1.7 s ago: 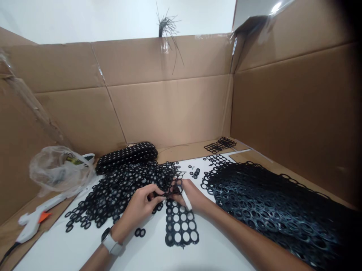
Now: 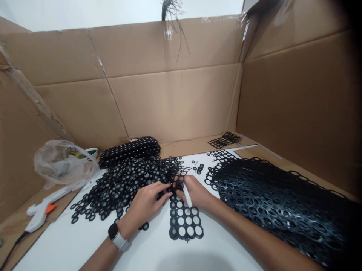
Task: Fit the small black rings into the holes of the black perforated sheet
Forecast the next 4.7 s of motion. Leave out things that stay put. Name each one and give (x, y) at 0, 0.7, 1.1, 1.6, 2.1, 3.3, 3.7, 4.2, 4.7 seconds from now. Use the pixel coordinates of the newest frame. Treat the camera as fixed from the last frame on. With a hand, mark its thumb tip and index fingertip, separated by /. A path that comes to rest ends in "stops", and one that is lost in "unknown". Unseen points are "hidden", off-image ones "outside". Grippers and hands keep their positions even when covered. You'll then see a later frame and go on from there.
white pen-shaped tool: (187, 196) (186, 196) (185, 198) (185, 197) (188, 197) (189, 196) (190, 193) (193, 188) (192, 188)
left hand: (170, 193)/(172, 185) (170, 193)/(172, 186) (169, 193)/(171, 186) (170, 193)/(172, 186) (166, 191)/(171, 187) (165, 191)/(169, 186) (162, 188)/(164, 189) (161, 181)/(162, 185) (146, 174)/(147, 174)
right hand: (179, 191)/(174, 189) (178, 191)/(174, 189) (178, 191)/(174, 190) (178, 191)/(174, 191) (179, 192)/(175, 192) (172, 191)/(170, 187) (171, 190)/(169, 188) (173, 187)/(173, 185) (176, 187)/(174, 184)

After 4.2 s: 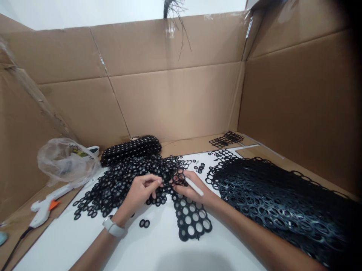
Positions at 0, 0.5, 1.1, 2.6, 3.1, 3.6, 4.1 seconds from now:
white pen-shaped tool: (194, 187) (193, 186) (191, 186) (188, 189) (188, 192) stops
left hand: (162, 179)/(162, 183) (147, 173)/(148, 172) (168, 190)/(170, 183) (169, 189)/(170, 186) stops

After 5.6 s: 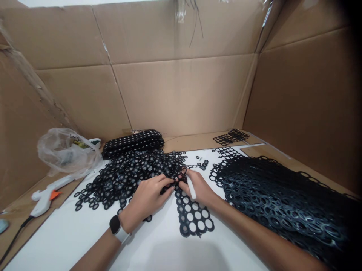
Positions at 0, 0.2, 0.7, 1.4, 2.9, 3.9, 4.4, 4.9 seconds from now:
black perforated sheet: (192, 207) (191, 206) (192, 207) (192, 207) (191, 209) (185, 196) (185, 199) (185, 201)
left hand: (172, 187)/(174, 182) (172, 187)/(173, 182) (173, 187)/(174, 183) (172, 188)/(174, 182) (173, 187)/(173, 183) (172, 181)/(173, 182) (165, 175)/(166, 173) (146, 163)/(148, 160)
right hand: (180, 181)/(178, 179) (180, 182)/(178, 180) (180, 182)/(177, 180) (181, 181)/(177, 179) (179, 181)/(176, 180) (179, 177)/(177, 179) (172, 182)/(176, 181) (174, 182)/(176, 179)

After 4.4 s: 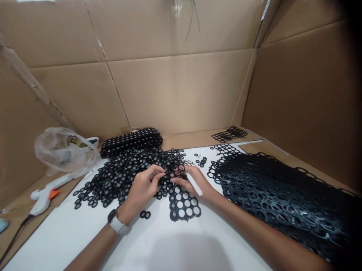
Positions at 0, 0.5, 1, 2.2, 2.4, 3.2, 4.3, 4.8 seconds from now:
black perforated sheet: (183, 196) (183, 198) (179, 192) (182, 192) (182, 192) (183, 179) (187, 168) (181, 174)
white pen-shaped tool: (194, 184) (193, 182) (198, 175) (192, 182) (192, 180) (198, 173) stops
left hand: (163, 173)/(164, 171) (144, 161)/(146, 158) (168, 180)/(170, 169) (140, 156)/(140, 153) (147, 162)/(148, 156) (168, 177)/(169, 170) (151, 165)/(154, 159) (168, 180)/(170, 166)
right hand: (170, 179)/(174, 178) (172, 179)/(174, 177) (173, 175)/(173, 167) (175, 179)/(174, 175) (178, 180)/(176, 171) (176, 173)/(171, 168) (177, 173)/(178, 171) (176, 176)/(174, 170)

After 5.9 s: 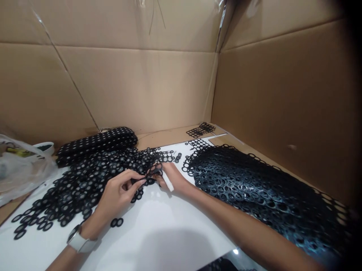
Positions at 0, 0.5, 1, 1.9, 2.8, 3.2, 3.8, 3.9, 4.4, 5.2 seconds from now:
black perforated sheet: (154, 174) (153, 173) (154, 175) (156, 188) stops
white pen-shaped tool: (168, 181) (166, 183) (165, 184) (171, 202) (178, 195) (176, 195) stops
left hand: (144, 181)/(144, 179) (144, 182)/(144, 182) (143, 181)/(145, 180) (144, 196)/(144, 190) (147, 198)/(142, 189) (145, 190)/(141, 183) (145, 191)/(145, 184) stops

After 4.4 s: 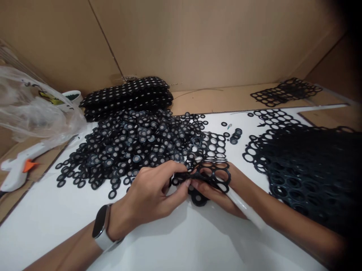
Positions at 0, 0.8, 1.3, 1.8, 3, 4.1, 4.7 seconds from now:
white pen-shaped tool: (245, 209) (241, 204) (245, 209) (244, 210) (241, 201) (240, 204) (241, 204)
left hand: (186, 181)/(187, 173) (185, 180)/(186, 171) (184, 181)/(186, 172) (181, 182)/(186, 173) (181, 174)/(175, 159) (180, 175)/(187, 159) (182, 174)/(187, 159)

